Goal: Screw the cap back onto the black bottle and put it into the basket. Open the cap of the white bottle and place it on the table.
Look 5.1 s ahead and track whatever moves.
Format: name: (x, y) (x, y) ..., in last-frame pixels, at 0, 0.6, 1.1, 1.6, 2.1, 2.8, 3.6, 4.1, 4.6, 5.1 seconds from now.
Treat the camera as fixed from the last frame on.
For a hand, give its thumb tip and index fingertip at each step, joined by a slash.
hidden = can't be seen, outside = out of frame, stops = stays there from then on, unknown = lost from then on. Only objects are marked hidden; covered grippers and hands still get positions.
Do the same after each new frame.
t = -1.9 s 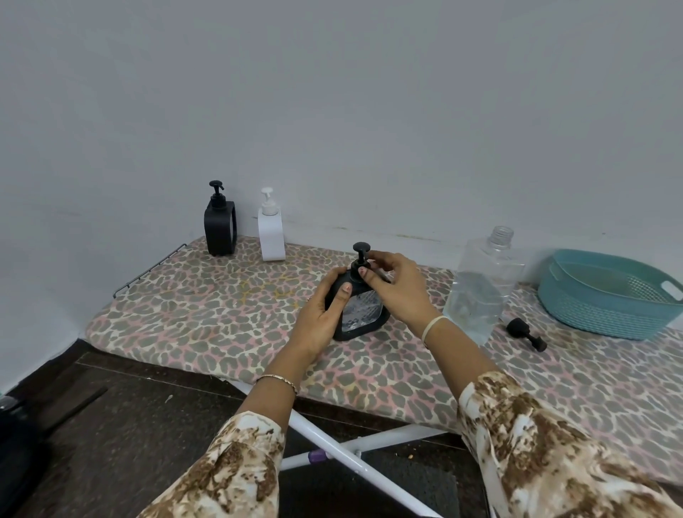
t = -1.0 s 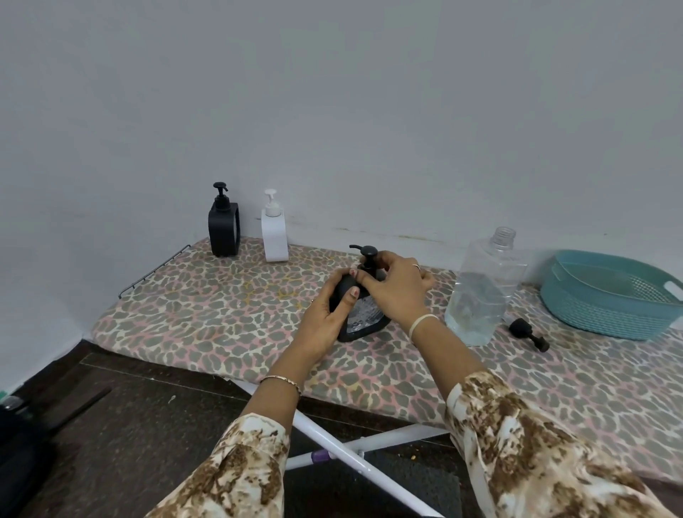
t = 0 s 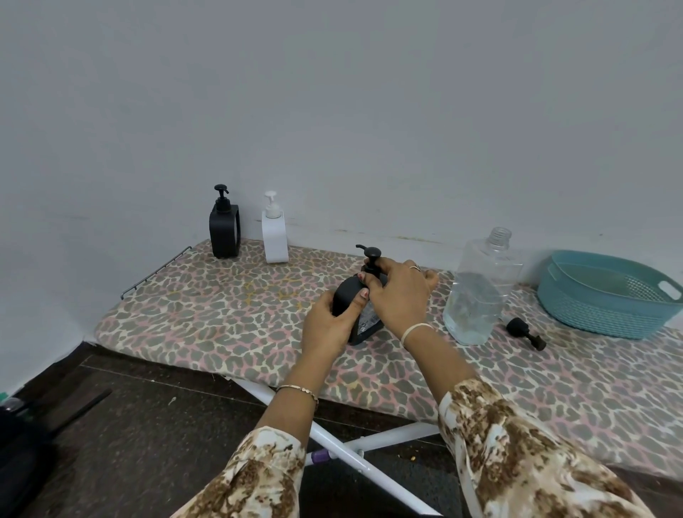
black dispenser bottle: (361, 310) (380, 309) (383, 304) (433, 323) (584, 337) (658, 256) (628, 285) (633, 286) stops
black pump cap: (371, 258) (388, 263) (391, 266) (451, 267) (616, 272) outside (655, 253) (663, 259) stops
left hand: (367, 290)/(354, 297) (372, 307)/(368, 304) (367, 339)/(369, 315) (400, 338)/(410, 325) (541, 346)/(548, 331) (594, 287)/(584, 260) (584, 292)/(571, 265) (578, 303)/(572, 265) (580, 324)/(569, 291) (396, 340)/(389, 318)
right hand: (369, 265)/(371, 258) (368, 281)/(384, 262) (367, 302)/(391, 293) (432, 311)/(443, 292) (588, 317)/(597, 296) (660, 232)/(681, 224) (627, 280)/(657, 273) (630, 273)/(676, 278) (609, 304)/(644, 289) (452, 335)/(464, 314)

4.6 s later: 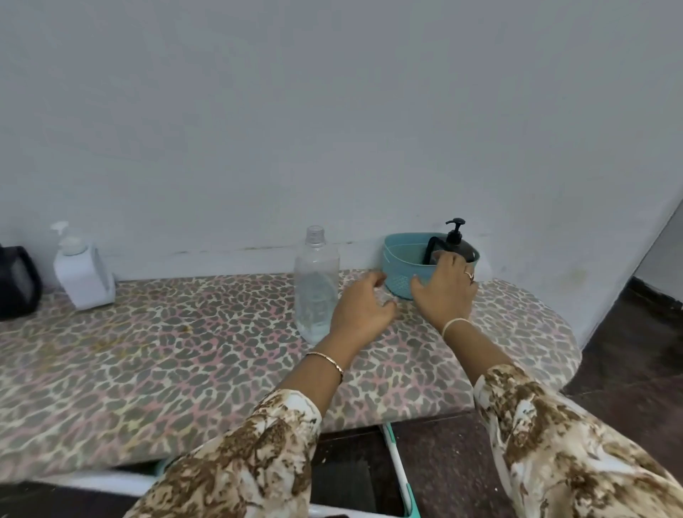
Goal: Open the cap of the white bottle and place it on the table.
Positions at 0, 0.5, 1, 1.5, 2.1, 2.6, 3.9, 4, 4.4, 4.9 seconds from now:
white dispenser bottle: (84, 278) (84, 278) (84, 278) (94, 271) (111, 281) (192, 306) (221, 329) stops
white pump cap: (66, 236) (66, 236) (66, 236) (65, 236) (78, 237) (159, 258) (200, 282) stops
left hand: (394, 300)/(385, 272) (227, 364)/(220, 342) (97, 352)/(84, 332) (105, 276)/(49, 270) (105, 275)/(82, 271) (163, 307)/(156, 292) (206, 315)/(191, 293) (207, 314)/(191, 293) (202, 317)/(191, 294) (201, 318)/(189, 296)
right hand: (417, 276)/(440, 257) (285, 342)/(296, 316) (166, 356)/(172, 325) (164, 314)/(168, 294) (168, 301)/(173, 291) (164, 273)/(192, 239) (183, 294)/(203, 288) (184, 293)/(204, 294) (181, 296)/(200, 298) (178, 305)/(203, 285)

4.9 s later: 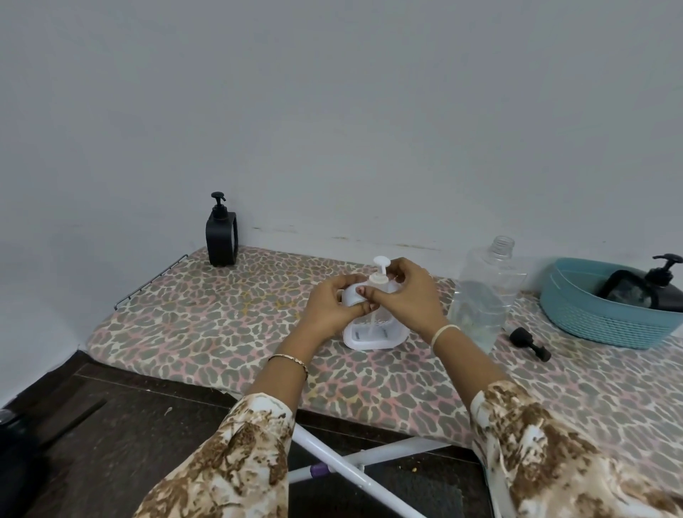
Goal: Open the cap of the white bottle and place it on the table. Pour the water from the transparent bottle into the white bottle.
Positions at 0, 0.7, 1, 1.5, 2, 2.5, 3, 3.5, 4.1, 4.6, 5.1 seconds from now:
white dispenser bottle: (374, 317) (374, 317) (374, 317) (374, 317) (374, 317) (374, 318) (377, 317) (382, 321) (389, 324) stops
white pump cap: (380, 271) (380, 270) (379, 270) (380, 271) (381, 269) (379, 270) (394, 256) (496, 253) (603, 361) (531, 355) (511, 350)
left hand: (375, 304)/(362, 280) (378, 302)/(360, 278) (377, 303)/(361, 279) (377, 304)/(363, 280) (380, 303)/(361, 279) (377, 303)/(362, 280) (382, 304)/(359, 281) (389, 304)/(363, 285) stops
right hand: (361, 287)/(381, 273) (369, 277)/(394, 261) (361, 285)/(388, 268) (369, 288)/(378, 266) (373, 285)/(378, 262) (360, 284)/(381, 268) (381, 265)/(387, 258) (473, 256)/(485, 248) (583, 351)/(596, 358) (515, 354)/(534, 353) (500, 346)/(517, 346)

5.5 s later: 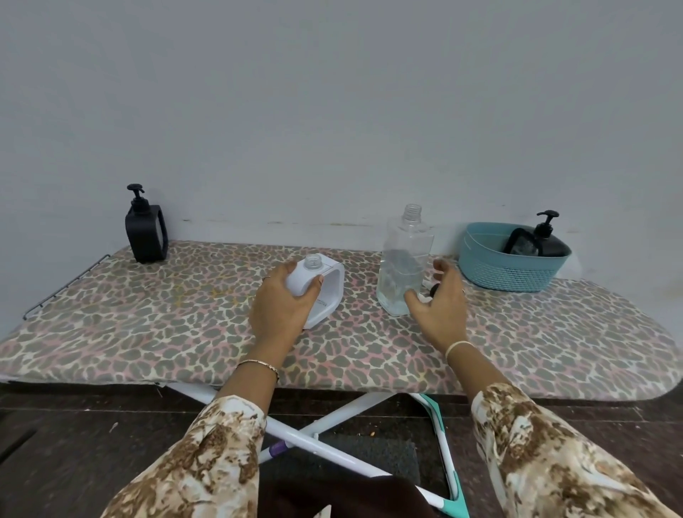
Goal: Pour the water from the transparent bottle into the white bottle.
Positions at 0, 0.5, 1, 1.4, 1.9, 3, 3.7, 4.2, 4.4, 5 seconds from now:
white dispenser bottle: (316, 290) (295, 283) (283, 284) stops
transparent plastic bottle: (404, 263) (404, 261) (385, 256) (344, 270) (339, 273) (339, 263) (342, 258) stops
left hand: (320, 276)/(295, 262) (302, 268)/(275, 259) (289, 274)/(266, 264) (282, 274)/(265, 260) (284, 275)/(264, 259) (283, 275)/(264, 257) (283, 273)/(268, 255) (288, 281)/(269, 255) stops
right hand: (404, 290)/(434, 266) (379, 265)/(418, 248) (369, 263)/(390, 249) (339, 283)/(347, 256) (347, 286)/(344, 264) (352, 270)/(342, 250) (354, 257)/(344, 248) (353, 254)/(343, 245) (354, 254)/(345, 244) (355, 248)/(343, 241)

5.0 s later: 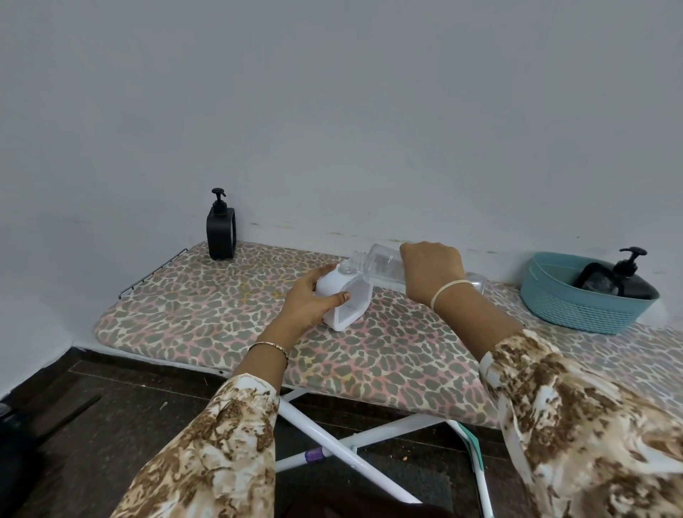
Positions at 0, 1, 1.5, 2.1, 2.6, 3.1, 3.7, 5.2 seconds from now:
left hand: (349, 293)/(335, 265) (348, 293)/(335, 265) (349, 292)/(337, 266) (347, 277)/(339, 264) stops

